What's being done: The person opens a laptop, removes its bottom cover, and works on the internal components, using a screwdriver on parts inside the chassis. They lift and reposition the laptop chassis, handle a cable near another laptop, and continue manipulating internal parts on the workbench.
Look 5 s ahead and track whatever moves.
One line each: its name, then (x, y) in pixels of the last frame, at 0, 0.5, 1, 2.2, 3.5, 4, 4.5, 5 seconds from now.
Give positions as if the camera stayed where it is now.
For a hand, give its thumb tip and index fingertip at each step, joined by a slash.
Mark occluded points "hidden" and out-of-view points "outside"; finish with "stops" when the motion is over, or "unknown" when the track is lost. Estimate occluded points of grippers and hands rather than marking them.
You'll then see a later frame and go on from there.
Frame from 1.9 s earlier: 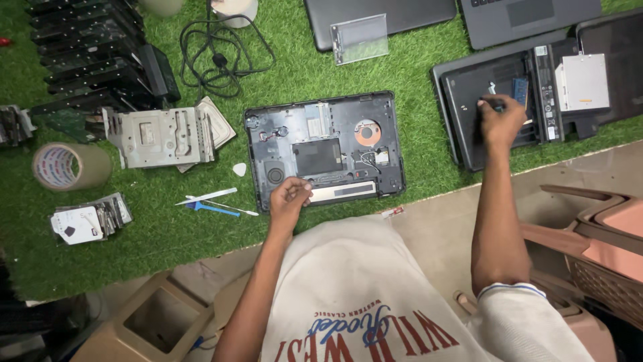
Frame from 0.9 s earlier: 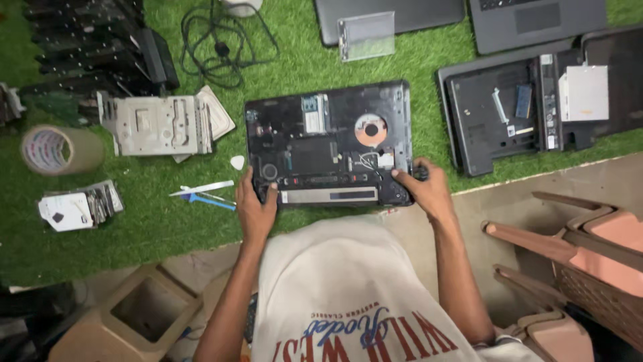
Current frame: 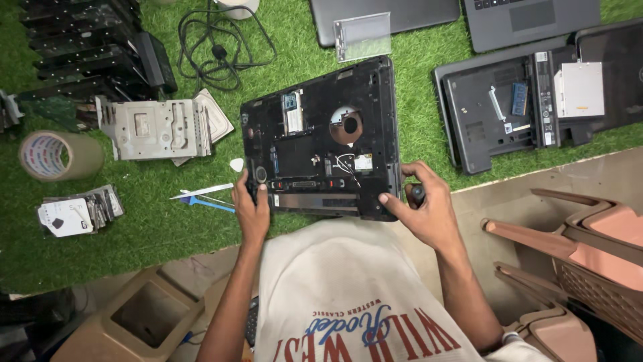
black laptop with bottom cover removed: (320, 144) (318, 143) (311, 144) (307, 145) (320, 136) (323, 133) (329, 133) (332, 124)
black-handled screwdriver: (416, 193) (412, 199) (402, 208) (391, 218) (417, 189) (426, 170) (426, 173) (439, 130)
left hand: (262, 186)/(245, 171) (260, 187)/(244, 171) (255, 187)/(243, 171) (253, 188)/(244, 172) (256, 185)/(245, 168) (240, 179)/(227, 161) (254, 182)/(250, 165) (260, 181)/(271, 179)
right hand: (383, 197)/(397, 175) (378, 205)/(392, 176) (365, 216)/(378, 179) (356, 246)/(366, 179) (384, 182)/(397, 150) (413, 140)/(410, 117) (422, 142)/(413, 131) (436, 93)/(423, 92)

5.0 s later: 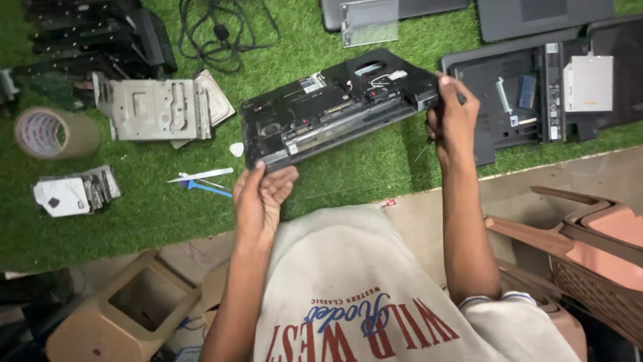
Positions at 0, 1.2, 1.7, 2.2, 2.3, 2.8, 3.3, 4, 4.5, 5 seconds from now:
black laptop with bottom cover removed: (337, 109) (337, 94) (337, 93) (339, 93) (339, 93) (340, 93) (339, 94) (337, 115) (338, 98) (348, 100)
black-handled screwdriver: (447, 118) (450, 98) (450, 95) (450, 98) (449, 97) (451, 99) (451, 100) (443, 136) (470, 132) (453, 133)
left hand: (261, 164)/(272, 163) (242, 145)/(262, 144) (240, 141)/(264, 141) (232, 147)/(265, 139) (234, 150)/(266, 140) (239, 151)/(269, 138) (239, 153)/(270, 140) (277, 172)/(285, 167) (287, 201)/(284, 171) (301, 211)/(291, 176)
right hand: (446, 78)/(432, 78) (448, 70)/(447, 74) (449, 65)/(449, 74) (454, 65)/(449, 70) (454, 64)/(448, 69) (454, 63)/(449, 70) (453, 67)/(449, 72) (436, 110)/(435, 114) (471, 107)/(462, 94) (461, 111)/(454, 93)

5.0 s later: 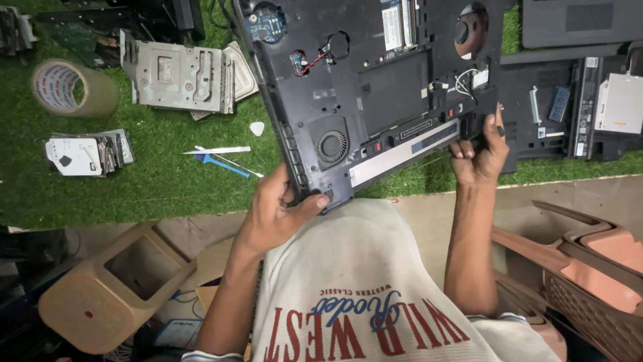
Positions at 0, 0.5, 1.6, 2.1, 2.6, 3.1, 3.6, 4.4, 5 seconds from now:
black laptop with bottom cover removed: (387, 90) (362, 106) (353, 105) stops
black-handled screwdriver: (482, 139) (461, 147) (444, 137) (456, 106) (452, 115) stops
thin metal pry tool: (229, 162) (229, 162) (229, 162) (231, 163) (243, 160) (313, 156) (312, 162) (306, 162) (306, 192)
left hand: (325, 200)/(317, 163) (306, 176)/(306, 156) (237, 169)/(237, 157) (239, 178)/(244, 166) (241, 165)/(242, 155) (318, 153)/(320, 147) (321, 163)/(318, 154) (316, 161)/(313, 153) (314, 178)/(312, 172)
right hand: (495, 117)/(489, 97) (452, 133)/(454, 119) (426, 132)/(438, 123) (444, 99)/(474, 76) (366, 138)/(365, 132) (325, 142)/(326, 142) (322, 151)/(326, 146) (316, 150)/(320, 142) (324, 177)/(322, 173)

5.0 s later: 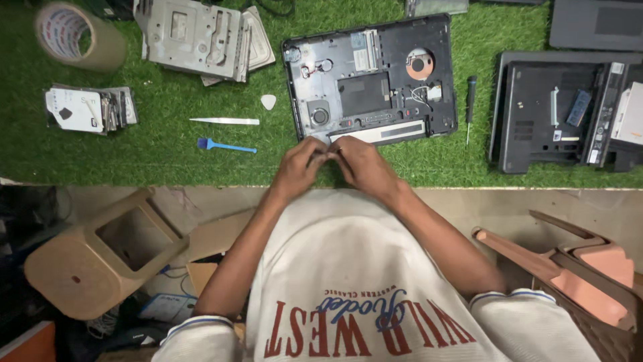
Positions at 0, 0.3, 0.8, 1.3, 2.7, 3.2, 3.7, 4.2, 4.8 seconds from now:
thin metal pry tool: (330, 152) (343, 161) (342, 146) (321, 150) (326, 137) (339, 152) (341, 160) (341, 159) (349, 131)
left hand: (324, 157)/(322, 150) (304, 152)/(299, 127) (304, 155)/(299, 131) (305, 155)/(299, 130) (318, 161)/(298, 130) (318, 162)/(299, 130) (316, 164)/(299, 131) (320, 167)/(299, 131) (324, 160)/(295, 124)
right hand: (335, 155)/(334, 150) (345, 169)/(341, 164) (337, 150)/(341, 145) (329, 155)/(321, 152) (325, 138)/(324, 136) (339, 155)/(337, 154) (343, 165)/(338, 160) (345, 163)/(340, 160) (350, 125)/(350, 126)

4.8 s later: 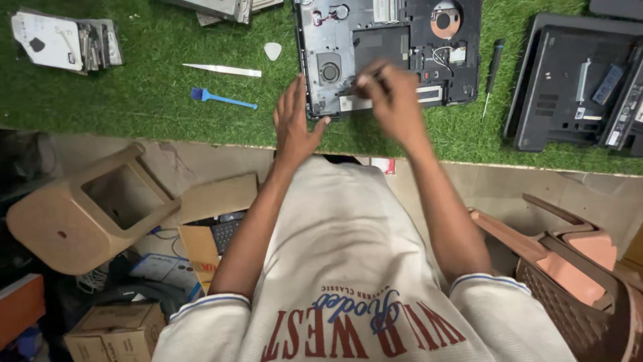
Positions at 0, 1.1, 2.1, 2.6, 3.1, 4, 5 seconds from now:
thin metal pry tool: (360, 87) (375, 117) (367, 152) (370, 146) (353, 148) stops
right hand: (362, 80)/(362, 82) (388, 117)/(387, 114) (369, 157)/(367, 150) (375, 149)/(373, 143) (362, 164)/(359, 155) (354, 175)/(349, 155) (348, 170)/(347, 153)

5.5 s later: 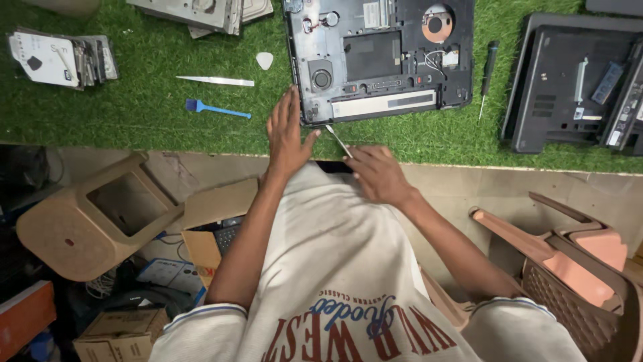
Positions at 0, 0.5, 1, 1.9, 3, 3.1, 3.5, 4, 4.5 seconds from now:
black laptop with bottom cover removed: (378, 51) (378, 51) (378, 51) (378, 51) (371, 69) (368, 78) stops
thin metal pry tool: (346, 150) (366, 132) (362, 130) (344, 134) (333, 158) (332, 166) (334, 167) (335, 164) (329, 167)
left hand: (318, 133)/(292, 90) (319, 132)/(294, 89) (318, 130)/(294, 87) (314, 138)/(291, 87) (299, 155)/(292, 118) (289, 151)/(289, 125) (312, 56)/(294, 18) stops
right hand: (356, 174)/(347, 158) (377, 139)/(367, 129) (380, 141)/(362, 128) (358, 147)/(343, 127) (344, 181)/(332, 149) (341, 187)/(333, 160) (335, 188)/(329, 157) (345, 174)/(329, 155) (330, 171)/(329, 162)

